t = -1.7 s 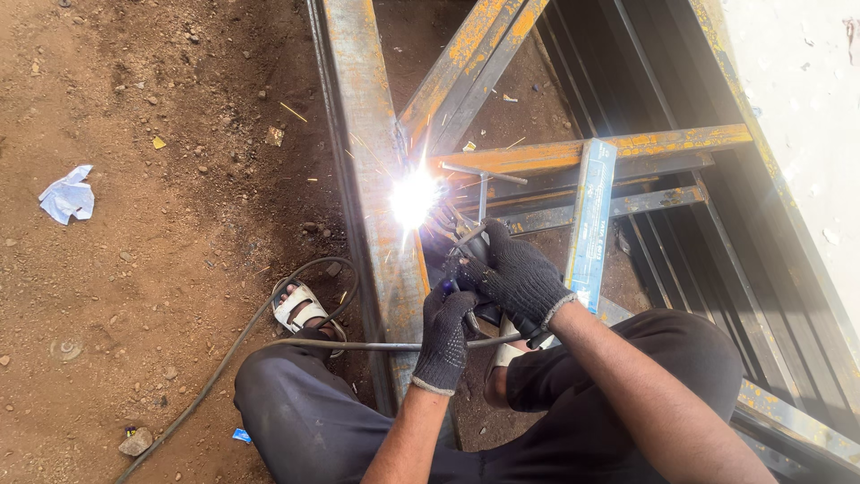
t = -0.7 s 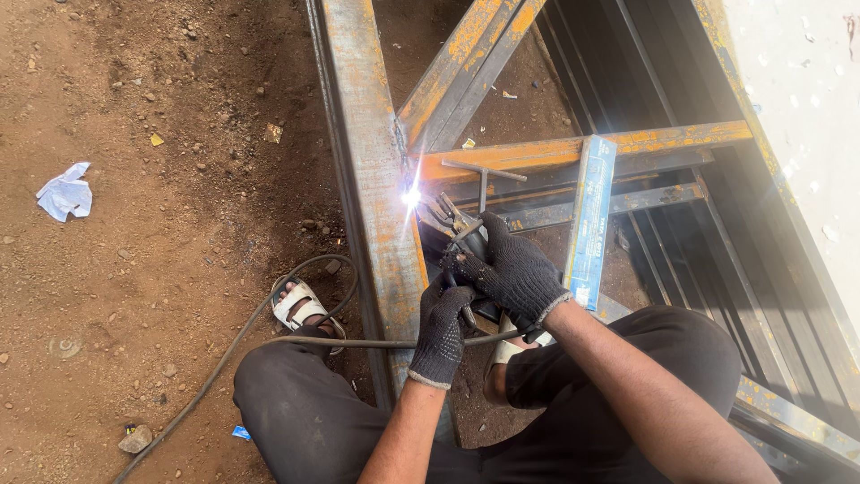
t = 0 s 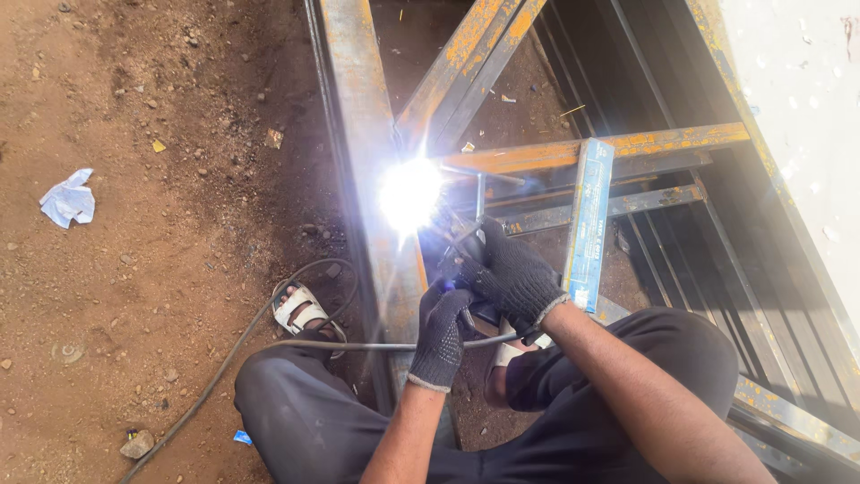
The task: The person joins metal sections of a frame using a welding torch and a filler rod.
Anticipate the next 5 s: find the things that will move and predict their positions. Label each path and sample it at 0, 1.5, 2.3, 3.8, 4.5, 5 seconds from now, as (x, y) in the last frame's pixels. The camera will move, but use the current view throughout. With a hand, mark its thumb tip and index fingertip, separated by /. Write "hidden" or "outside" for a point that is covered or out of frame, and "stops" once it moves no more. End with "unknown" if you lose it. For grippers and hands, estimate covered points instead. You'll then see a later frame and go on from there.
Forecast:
black welding electrode holder with cable: (464, 243) (446, 250) (446, 241) (543, 161) (539, 163) (537, 170)
left hand: (464, 294)/(468, 284) (441, 296)/(442, 288) (448, 296)/(451, 278) (411, 276)/(415, 257) (419, 277)/(422, 259) (419, 276)/(421, 266)
right hand: (455, 266)/(480, 220) (454, 274)/(480, 223) (451, 271)/(473, 221) (527, 178)/(548, 177) (530, 167)/(561, 166) (635, 157)/(660, 142)

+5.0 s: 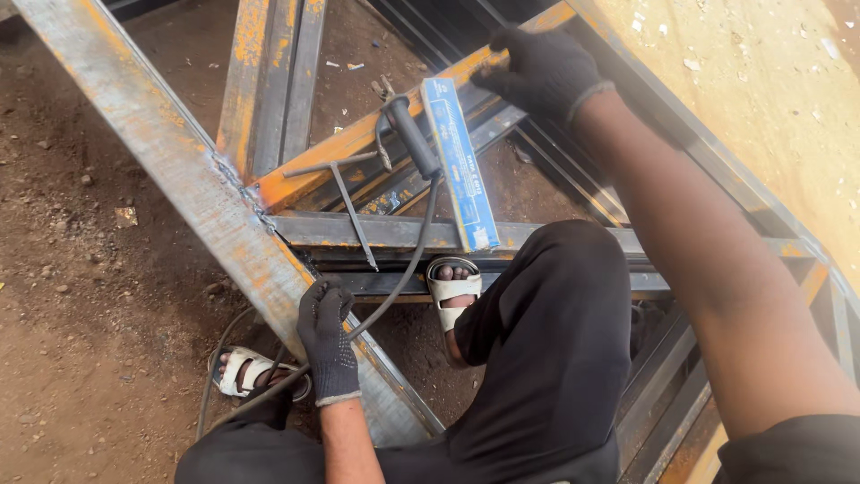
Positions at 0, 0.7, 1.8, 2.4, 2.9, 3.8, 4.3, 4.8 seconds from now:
long thin welding rod: hidden hidden hidden (512, 255) (718, 308) (417, 304) (361, 294) (330, 283)
left hand: (333, 293)/(332, 280) (378, 294)/(376, 283) (390, 293)/(398, 287) (369, 287)/(375, 278) (350, 294)/(346, 274) (413, 311)/(412, 309) (360, 288)/(372, 289) (327, 283)/(331, 279)
right hand: (483, 84)/(504, 57) (513, 290)/(515, 285) (506, 294)/(503, 284) (544, 331)/(536, 316) (549, 292)/(533, 271) (494, 237)/(491, 186) (403, 207)/(385, 158) (382, 217)/(367, 164)

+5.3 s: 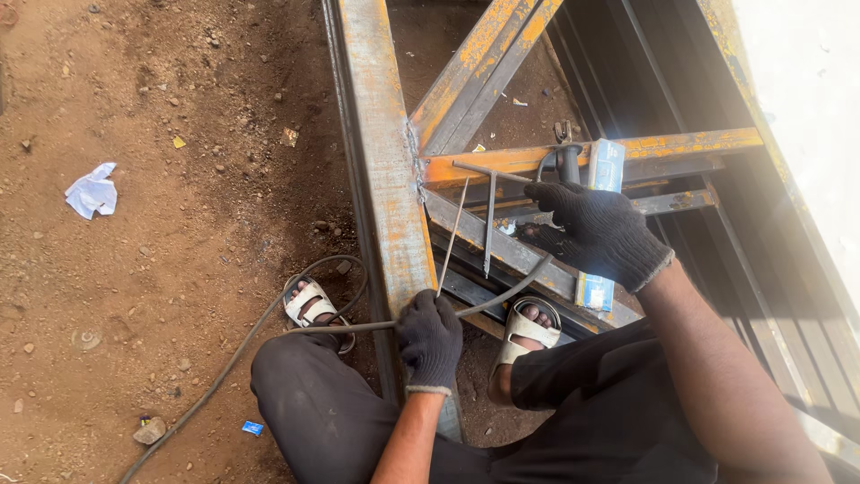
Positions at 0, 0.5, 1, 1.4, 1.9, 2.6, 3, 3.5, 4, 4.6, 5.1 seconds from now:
black welding electrode holder with cable: (567, 163) (567, 163) (567, 163) (567, 163) (567, 163) (567, 163) (567, 163) (567, 163) (567, 163) (544, 169) (569, 154)
long thin welding rod: (447, 258) (457, 283) (427, 302) (431, 304) (432, 306) (434, 297) (438, 314) (428, 310) (411, 298) (414, 313) (415, 300)
left hand: (439, 298)/(433, 304) (447, 320)/(438, 329) (432, 311)/(436, 306) (435, 309)/(439, 305) (437, 312)/(443, 310) (439, 297)/(441, 299) (443, 323)/(445, 321) (435, 324)/(438, 318) (411, 304)/(417, 299) (414, 314)/(419, 309) (416, 317)/(415, 309)
right hand: (525, 237)/(530, 188) (523, 237)/(523, 183) (546, 188)/(567, 159) (547, 182)/(582, 155) (515, 139)/(553, 104) (669, 234)/(674, 219) (529, 215)/(542, 179) (510, 195)/(524, 169) (480, 187)/(509, 150) (528, 197)/(555, 168) (531, 166)/(555, 136)

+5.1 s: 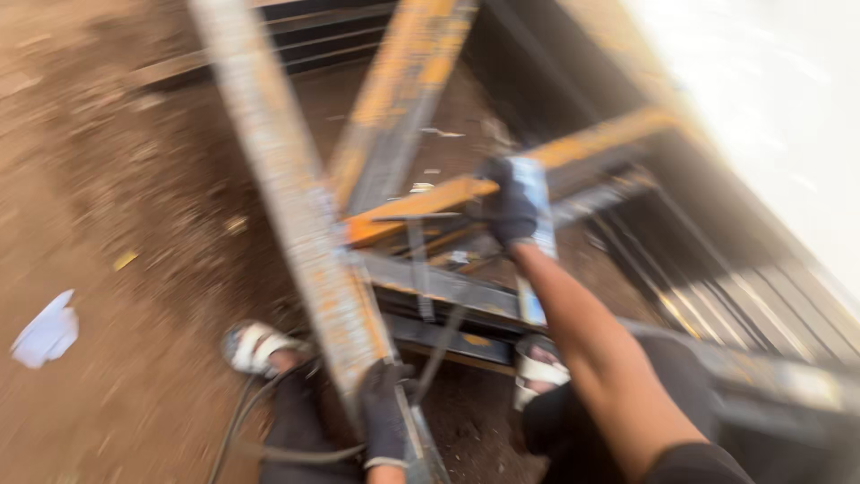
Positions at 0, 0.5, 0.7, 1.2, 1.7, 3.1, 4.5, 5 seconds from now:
black welding electrode holder with cable: (503, 184) (471, 247) (442, 274) (468, 277) (469, 270) (487, 197) (538, 187) (536, 217)
long thin welding rod: (391, 354) (406, 385) (399, 347) (396, 350) (398, 356) (387, 355) (378, 354) (378, 358)
left hand: (394, 371)/(394, 362) (399, 358)/(399, 348) (406, 355)/(403, 344) (405, 358)/(409, 357) (408, 364)/(406, 355) (394, 362)/(397, 355) (381, 359)/(384, 350) (378, 359)/(382, 351)
right hand: (477, 198)/(493, 165) (476, 285)/(489, 216) (463, 299)/(466, 237) (481, 314)/(490, 248) (477, 305)/(489, 242) (486, 227)/(502, 189) (521, 209)/(563, 194) (515, 224)/(556, 214)

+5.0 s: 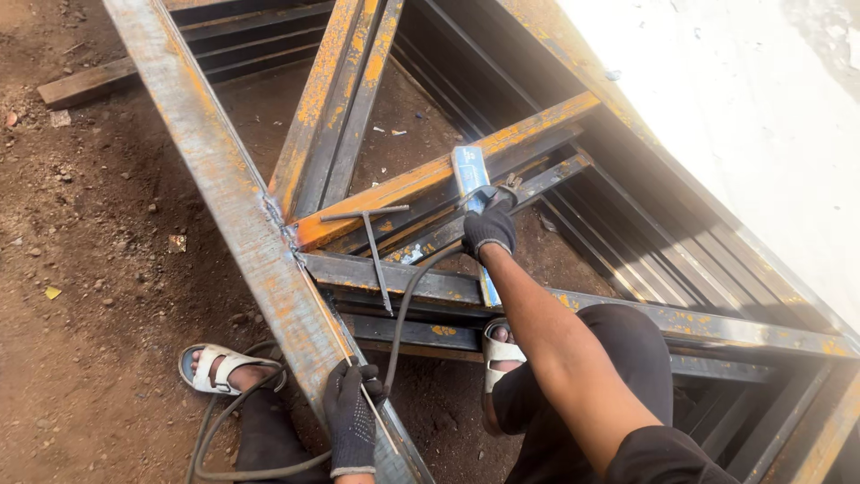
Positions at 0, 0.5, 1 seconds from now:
long thin welding rod: (353, 367) (353, 366) (358, 341)

